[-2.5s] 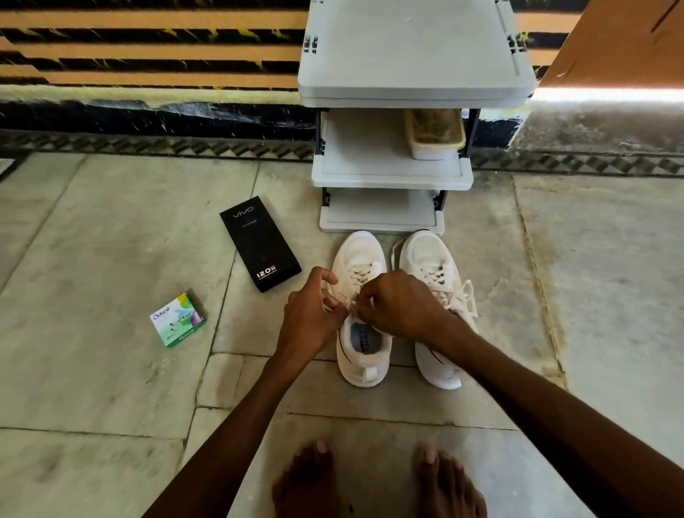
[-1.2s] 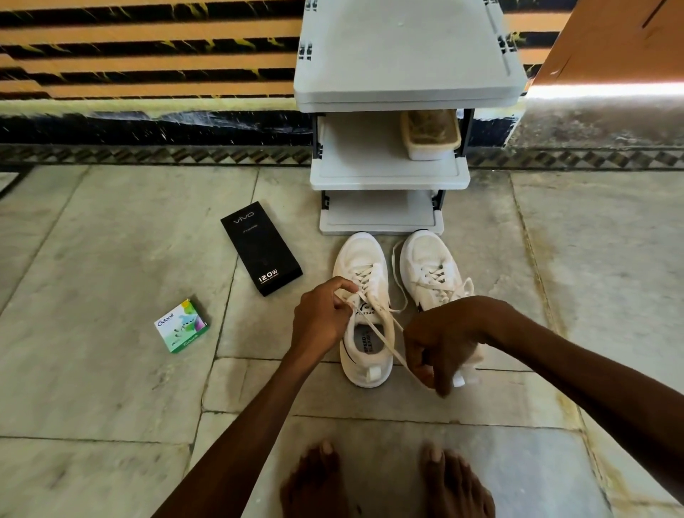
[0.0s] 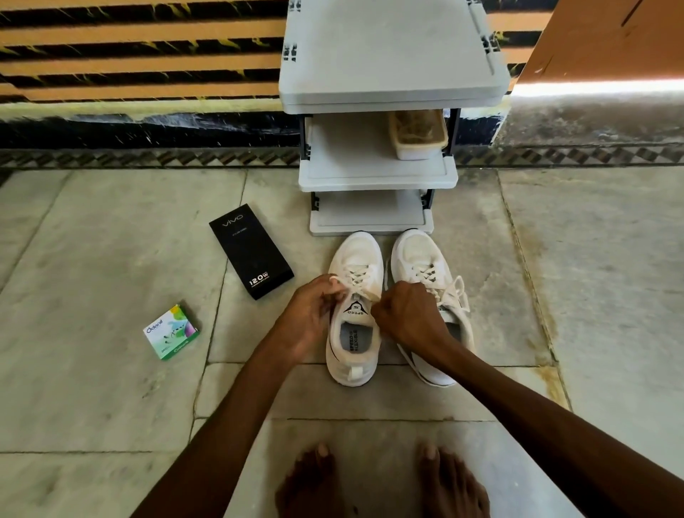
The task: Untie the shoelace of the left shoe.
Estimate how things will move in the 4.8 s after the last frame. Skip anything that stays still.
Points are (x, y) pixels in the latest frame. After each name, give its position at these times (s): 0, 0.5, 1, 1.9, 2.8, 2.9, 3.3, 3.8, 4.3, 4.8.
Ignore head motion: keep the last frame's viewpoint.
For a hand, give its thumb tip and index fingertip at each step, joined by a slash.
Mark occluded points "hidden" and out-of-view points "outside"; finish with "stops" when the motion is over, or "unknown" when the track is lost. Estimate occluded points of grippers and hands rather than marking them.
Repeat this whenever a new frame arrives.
white shoelace: (354, 283) (340, 290) (345, 285) (333, 294) (342, 287) (342, 287) (345, 284) (347, 288) (361, 287) (341, 297)
left hand: (346, 288)/(346, 289) (317, 255)/(328, 274) (331, 264)/(348, 258) (345, 316)/(303, 288) (325, 297)/(327, 302) (326, 302)/(328, 305) (334, 299)/(333, 303) (336, 301)/(335, 304) (336, 305)/(332, 308) (340, 300)/(335, 305)
right hand: (376, 304)/(389, 316) (373, 303)/(386, 323) (370, 303)/(384, 322) (359, 303)/(371, 306) (371, 299)/(387, 317) (372, 300)/(383, 316) (355, 324)/(342, 290) (359, 311)/(356, 289) (390, 247)/(384, 250) (339, 288)/(346, 285)

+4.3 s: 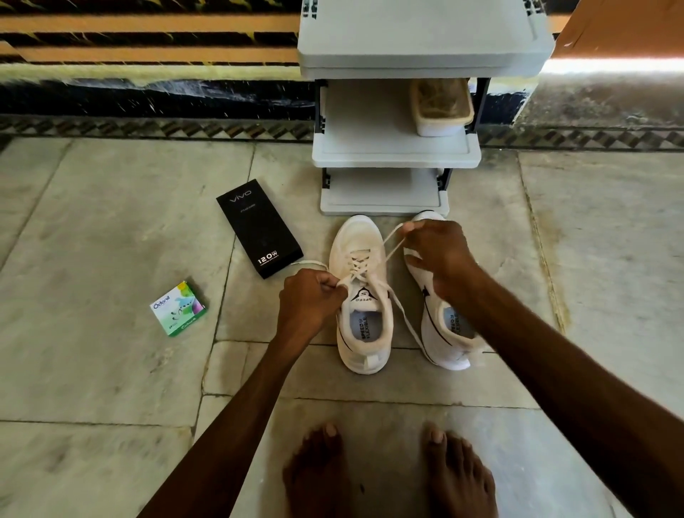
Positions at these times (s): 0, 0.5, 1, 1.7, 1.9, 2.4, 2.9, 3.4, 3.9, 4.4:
white shoelace: (374, 269) (353, 279) (378, 261) (374, 272) (381, 273) (373, 270) (374, 269) (369, 268) (376, 265) (355, 269)
left hand: (348, 287)/(344, 289) (353, 282)/(347, 286) (352, 287)/(349, 290) (346, 286)/(346, 290) (352, 283)/(355, 262) (362, 284)/(368, 279) (385, 273)/(376, 291) (350, 225)/(359, 244) (371, 281)/(377, 264) (329, 253)/(343, 258)
right hand: (407, 228)/(402, 231) (353, 270)/(359, 266) (401, 215)/(403, 216) (395, 222)/(397, 223) (400, 227)/(402, 227) (393, 284)/(410, 303) (386, 284)/(398, 299) (392, 286)/(403, 299) (385, 286)/(398, 301) (394, 289)/(402, 300)

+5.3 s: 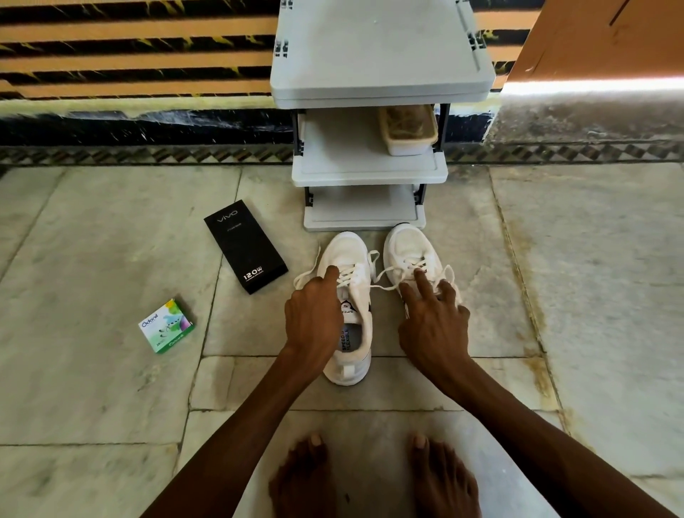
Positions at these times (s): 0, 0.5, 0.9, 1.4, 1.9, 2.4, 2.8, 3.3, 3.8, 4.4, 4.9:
white shoelace: (349, 278) (349, 278) (341, 277) (335, 280) (334, 279) (338, 273) (343, 274) (355, 268) (357, 270) (350, 270) (337, 281)
left hand: (331, 287)/(332, 263) (338, 288)/(329, 266) (321, 293)/(304, 278) (326, 289)/(312, 272) (333, 284)/(312, 265) (327, 285)/(311, 262) (327, 288)/(311, 262) (326, 286)/(311, 261) (336, 293)/(341, 272) (336, 262)/(337, 275) (322, 269)/(319, 304)
right hand: (409, 319)/(405, 279) (346, 298)/(360, 280) (367, 291)/(375, 274) (354, 306)/(346, 284) (339, 292)/(341, 269) (357, 258)/(358, 251) (360, 248)/(346, 250) (382, 227)/(378, 227) (361, 251)/(369, 252) (369, 289)/(375, 302) (368, 290)/(372, 298)

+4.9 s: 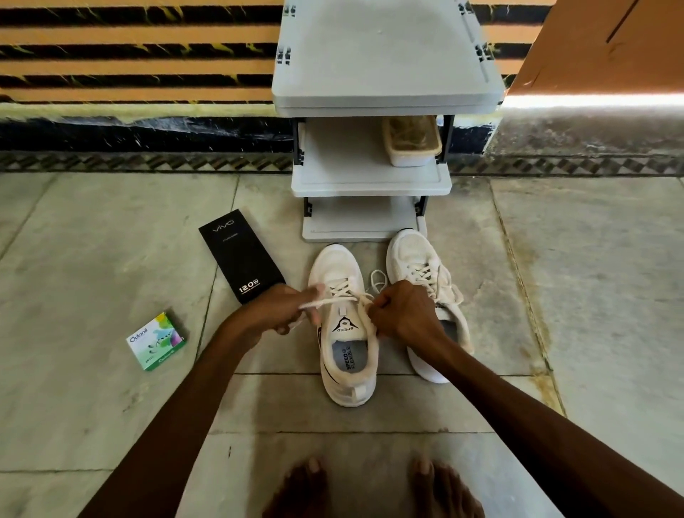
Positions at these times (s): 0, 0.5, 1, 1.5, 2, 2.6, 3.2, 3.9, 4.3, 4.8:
white shoelace: (338, 296) (341, 291) (320, 289) (337, 287) (336, 291) (343, 287) (333, 288) (343, 287) (339, 285) (349, 287)
left hand: (323, 284)/(320, 320) (342, 288)/(326, 281) (294, 239)/(301, 239) (339, 306)/(315, 273) (327, 302)/(309, 281) (334, 301)/(309, 272) (337, 296)/(316, 273) (333, 303)/(317, 278) stops
right hand: (370, 306)/(374, 314) (370, 306)/(376, 316) (370, 306)/(376, 315) (349, 300)/(356, 274) (363, 315)/(343, 277) (363, 299)/(373, 278) (337, 294)/(341, 282) (350, 260)/(342, 271) (341, 276)/(339, 274) (364, 239)/(356, 236)

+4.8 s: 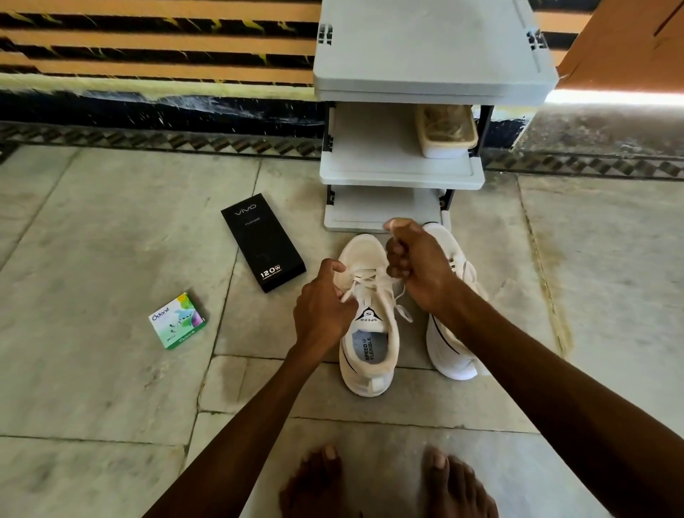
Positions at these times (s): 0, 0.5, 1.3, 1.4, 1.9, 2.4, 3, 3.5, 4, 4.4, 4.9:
white shoelace: (374, 279) (366, 281) (383, 280) (385, 281) (372, 286) (373, 278) (351, 268) (362, 273) (381, 284) (337, 269) (367, 279)
left hand: (358, 295)/(344, 266) (364, 293)/(344, 267) (353, 294)/(350, 285) (352, 294)/(350, 279) (366, 298)/(367, 283) (370, 273)/(353, 282) (323, 220)/(336, 228) (359, 232)/(375, 220) (377, 289)/(377, 281) (304, 224)/(314, 215) (366, 288)/(331, 248)
right hand: (393, 231)/(385, 228) (377, 274)/(376, 269) (389, 244)/(383, 245) (391, 233)/(385, 231) (381, 295)/(386, 285) (388, 297)/(392, 295) (390, 300)/(391, 299) (390, 300)/(392, 297) (388, 294)/(395, 302) (394, 301)/(399, 305) (379, 294)/(390, 282)

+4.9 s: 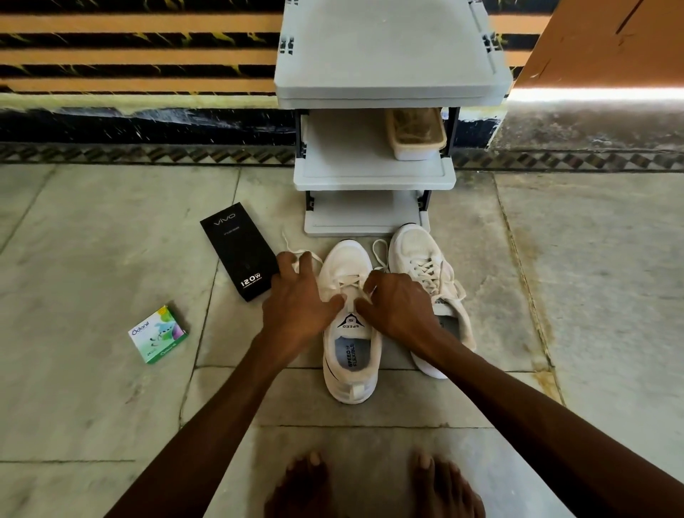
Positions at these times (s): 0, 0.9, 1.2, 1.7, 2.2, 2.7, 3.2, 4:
white shoelace: (344, 283) (338, 288) (352, 282) (337, 285) (355, 282) (351, 278) (340, 281) (376, 276)
left hand: (343, 292)/(307, 254) (335, 291)/(317, 263) (333, 293)/(317, 262) (339, 289)/(320, 264) (334, 297)/(322, 264) (333, 298)/(320, 270) (335, 296)/(319, 270) (340, 302)/(345, 269)
right hand: (356, 297)/(368, 285) (359, 303)/(345, 279) (370, 296)/(377, 274) (344, 286)/(347, 269) (380, 227)/(378, 235) (355, 254)/(348, 255) (339, 272)/(338, 273) (374, 244)/(376, 228)

